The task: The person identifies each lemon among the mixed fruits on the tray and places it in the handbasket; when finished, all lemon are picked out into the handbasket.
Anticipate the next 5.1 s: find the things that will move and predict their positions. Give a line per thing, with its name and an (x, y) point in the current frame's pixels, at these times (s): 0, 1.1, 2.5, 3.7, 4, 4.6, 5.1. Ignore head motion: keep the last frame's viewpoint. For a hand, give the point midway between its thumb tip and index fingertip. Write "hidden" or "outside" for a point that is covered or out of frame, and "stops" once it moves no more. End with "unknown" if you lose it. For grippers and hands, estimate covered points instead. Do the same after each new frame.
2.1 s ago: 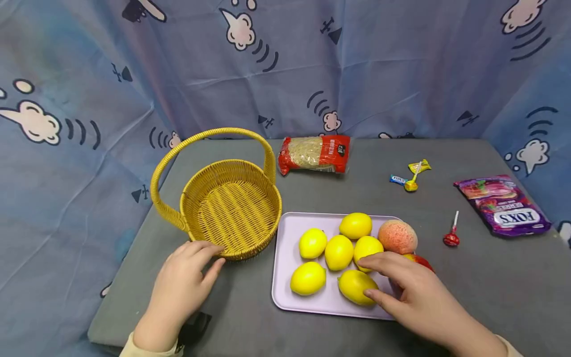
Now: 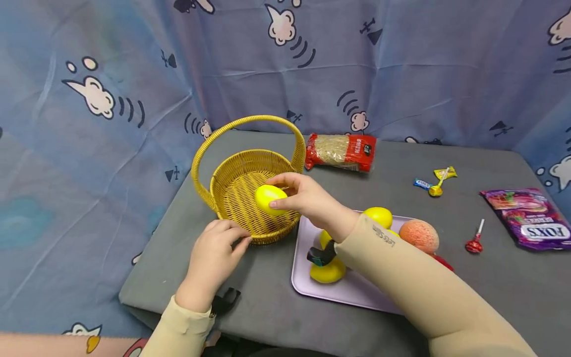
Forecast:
yellow lemon: (270, 199) (258, 225) (252, 217) stops
yellow lemon: (327, 270) (327, 270) (323, 272) (276, 210) (271, 218) (276, 218) (276, 218)
right hand: (278, 196) (261, 213) (327, 270) (279, 209) (277, 220) (289, 201) (328, 225)

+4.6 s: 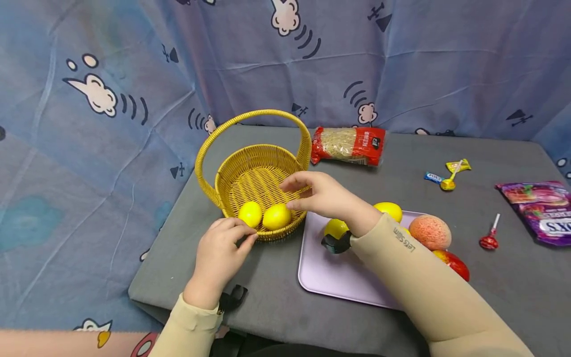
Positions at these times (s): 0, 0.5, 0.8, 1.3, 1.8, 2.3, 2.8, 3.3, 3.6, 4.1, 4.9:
yellow lemon: (336, 231) (336, 231) (339, 231) (333, 229) (292, 187) (278, 191) (275, 198) (281, 191) stops
yellow lemon: (369, 240) (369, 240) (369, 240) (369, 240) (369, 240) (369, 240) (369, 240) (369, 240) (370, 239) (352, 240) (315, 206)
right hand: (294, 198) (334, 222) (339, 230) (335, 230) (294, 186) (282, 191) (281, 190) (349, 197) (373, 226) (353, 240) (322, 204)

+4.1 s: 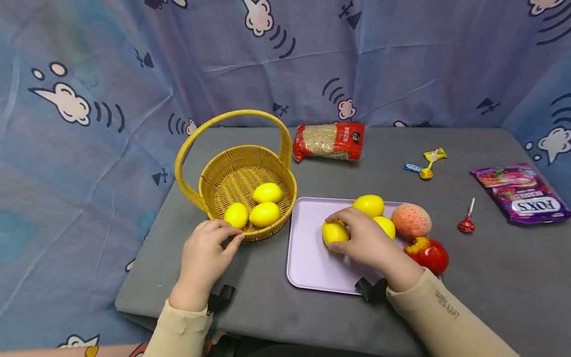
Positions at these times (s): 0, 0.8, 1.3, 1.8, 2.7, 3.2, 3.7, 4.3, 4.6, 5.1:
yellow lemon: (336, 234) (297, 203) (271, 197) (268, 201) (267, 212) stops
yellow lemon: (383, 230) (383, 230) (383, 230) (383, 230) (383, 230) (383, 230) (361, 231) (353, 232) (343, 217) (319, 263)
right hand: (337, 234) (304, 200) (274, 195) (274, 203) (311, 190) (382, 220) (368, 232) (356, 231) (348, 211) (304, 226)

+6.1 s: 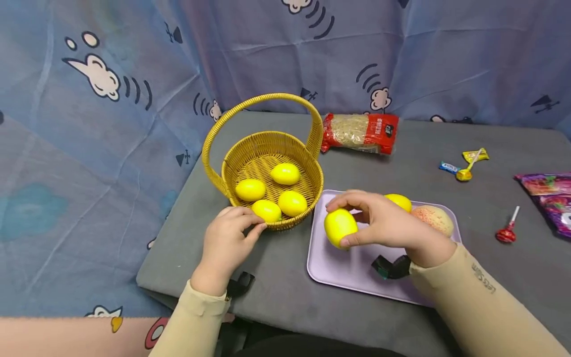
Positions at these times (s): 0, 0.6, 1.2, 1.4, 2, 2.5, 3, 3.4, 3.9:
yellow lemon: (341, 228) (298, 178) (298, 186) (298, 186) (298, 186) (298, 186) (298, 186) hidden hidden
yellow lemon: (395, 205) (395, 205) (395, 205) (395, 205) (390, 207) (355, 185) (273, 176) (268, 181) (267, 188)
right hand: (342, 225) (300, 182) (324, 170) (364, 182) (392, 209) (355, 186) (278, 174) (273, 180) (275, 186)

